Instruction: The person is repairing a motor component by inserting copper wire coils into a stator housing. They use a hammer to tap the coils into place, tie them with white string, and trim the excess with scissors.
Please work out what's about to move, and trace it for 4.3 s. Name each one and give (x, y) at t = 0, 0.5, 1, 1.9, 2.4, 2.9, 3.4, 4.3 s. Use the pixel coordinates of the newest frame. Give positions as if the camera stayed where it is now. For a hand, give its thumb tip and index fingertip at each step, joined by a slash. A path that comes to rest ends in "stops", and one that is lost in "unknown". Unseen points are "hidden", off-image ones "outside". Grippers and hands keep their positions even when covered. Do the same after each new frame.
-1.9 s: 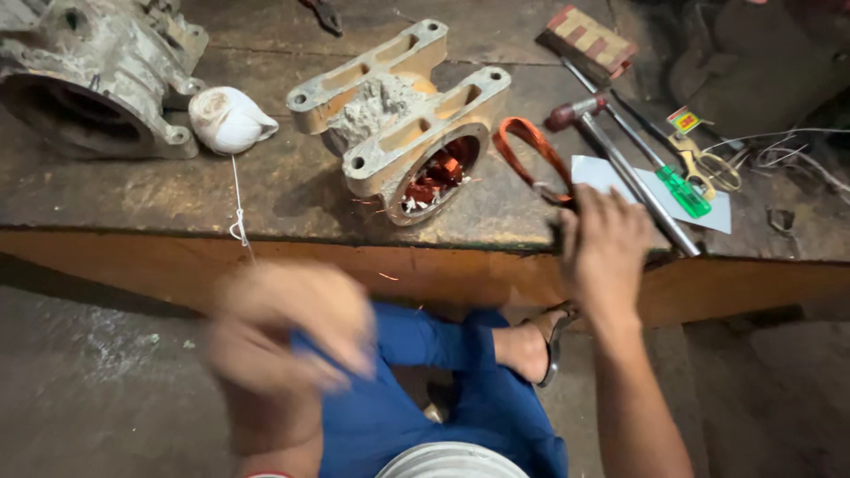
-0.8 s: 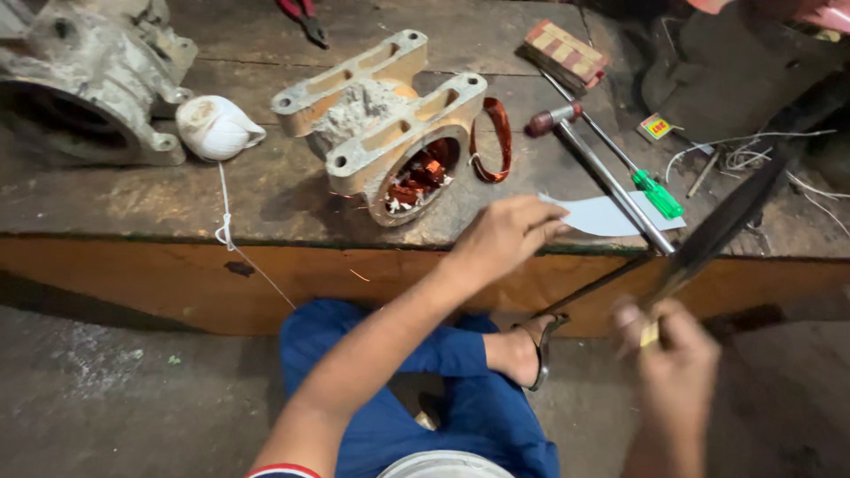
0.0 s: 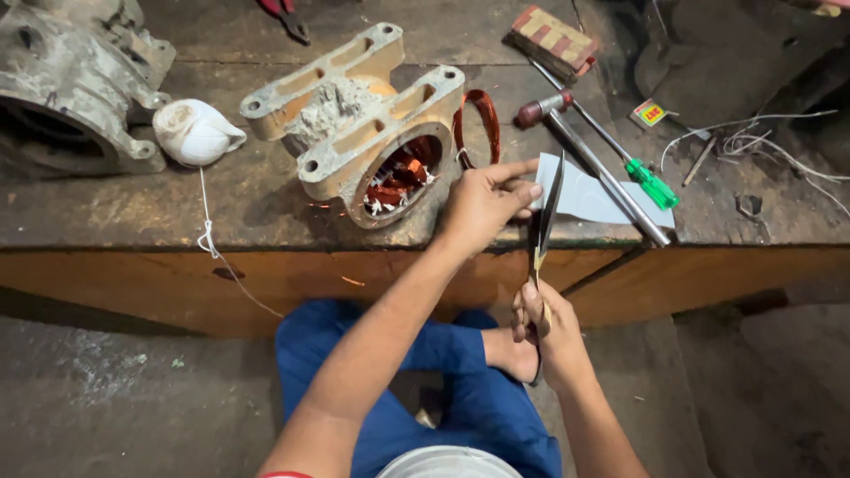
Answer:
brass-handled scissors: (537, 263) (535, 255) (592, 235) (615, 211) stops
small white paper strip: hidden (542, 183) (498, 296) (426, 335) (402, 207) hidden hidden hidden
left hand: (537, 191)/(540, 163) (536, 192)/(542, 165) (477, 296)/(479, 279) (420, 321)/(414, 317) (335, 317)/(350, 298) (350, 316)/(360, 310) (348, 319)/(361, 314) (334, 286)/(330, 274)
right hand: (530, 290)/(518, 311) (514, 286)/(518, 314) (591, 276)/(620, 262) (441, 337)/(438, 323) (425, 227)/(423, 216) (400, 200)/(396, 180) (404, 198)/(403, 171) (416, 205)/(396, 177)

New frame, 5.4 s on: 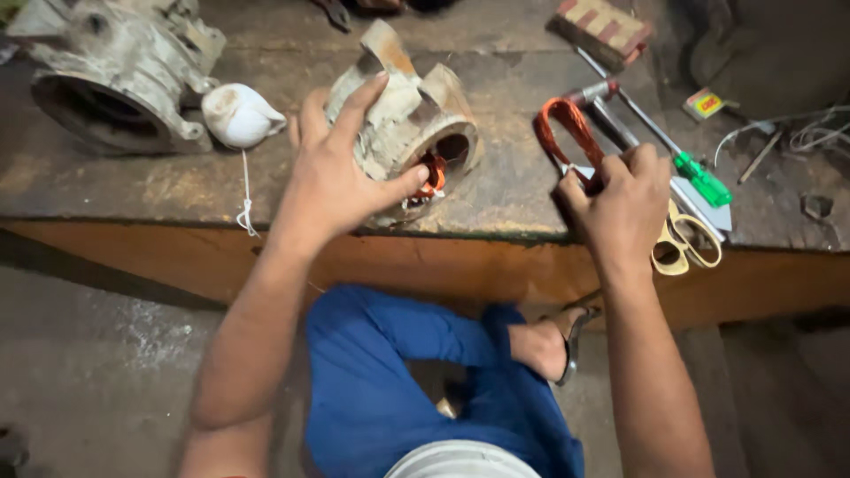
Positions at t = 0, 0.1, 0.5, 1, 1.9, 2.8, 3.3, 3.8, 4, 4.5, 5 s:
stator housing with copper windings: (402, 126) (403, 124) (401, 126) (398, 118) (432, 101) (423, 105) (422, 108) (422, 108) (419, 113) (422, 111) (427, 116)
left hand: (420, 183)/(377, 75) (419, 181)/(383, 83) (419, 174)/(379, 85) (415, 207)/(362, 106) (430, 117)/(424, 29) (447, 182)/(397, 95) (380, 57)/(382, 41) outside (400, 72)/(415, 51) (381, 78)/(404, 68) (395, 96)/(404, 90)
right hand: (568, 181)/(598, 176) (566, 181)/(598, 174) (511, 177)/(499, 139) (503, 194)/(518, 194) (509, 194)/(521, 194) (502, 192)/(522, 191) (506, 182)/(522, 176) (505, 183)/(510, 169) (506, 185)/(508, 167) (512, 181)/(505, 162) (513, 182)/(509, 163)

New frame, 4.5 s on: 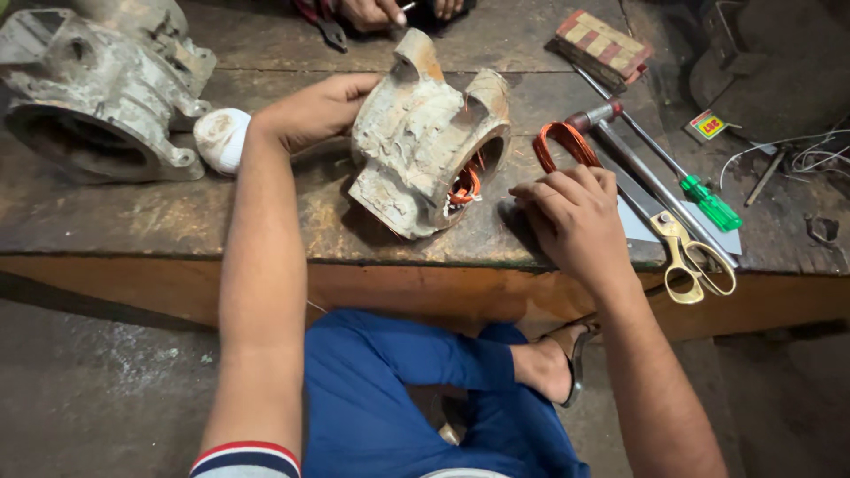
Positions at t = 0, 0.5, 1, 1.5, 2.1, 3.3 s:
stator housing with copper windings: (429, 139) (432, 141) (436, 136) (436, 134) (433, 133) (410, 132)
left hand: (386, 106)/(408, 93) (399, 120)/(406, 114) (402, 106)/(405, 114) (397, 105)/(399, 113) (390, 105)/(383, 105) (362, 77)/(392, 91)
right hand: (524, 210)/(517, 192) (524, 211)/(521, 193) (527, 198)/(485, 173) (502, 173)/(469, 171) (502, 184)/(477, 159) (483, 182)/(486, 145)

